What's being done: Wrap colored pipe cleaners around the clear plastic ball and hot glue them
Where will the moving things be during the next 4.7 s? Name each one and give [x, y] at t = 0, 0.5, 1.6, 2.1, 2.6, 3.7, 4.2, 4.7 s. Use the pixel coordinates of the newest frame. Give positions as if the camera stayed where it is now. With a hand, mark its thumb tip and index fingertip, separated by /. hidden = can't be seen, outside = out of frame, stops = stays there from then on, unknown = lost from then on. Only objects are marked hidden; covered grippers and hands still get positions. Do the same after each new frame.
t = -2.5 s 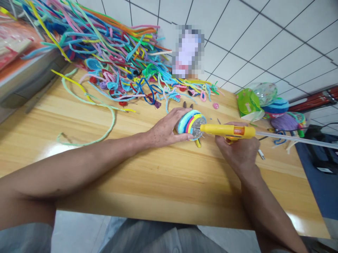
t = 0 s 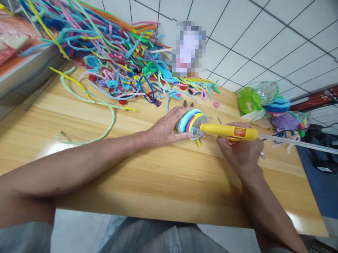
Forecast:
yellow hot glue gun: [231, 132] [230, 134] [233, 133] [232, 132] [232, 133] [234, 131] [241, 126] [286, 124]
right hand: [223, 135]/[225, 127] [221, 135]/[224, 128] [224, 135]/[225, 128] [225, 135]/[225, 128] [224, 135]/[225, 128] [224, 134]/[227, 128] [228, 128]/[231, 130] [272, 127]/[271, 131]

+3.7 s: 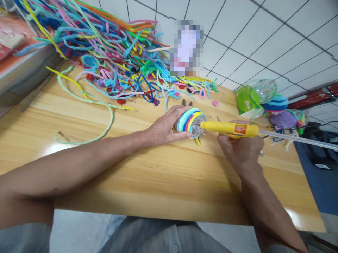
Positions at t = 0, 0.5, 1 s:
yellow hot glue gun: [232, 129] [240, 125] [284, 122]
right hand: [223, 133]/[226, 127] [226, 127]/[230, 128] [270, 125]/[269, 128]

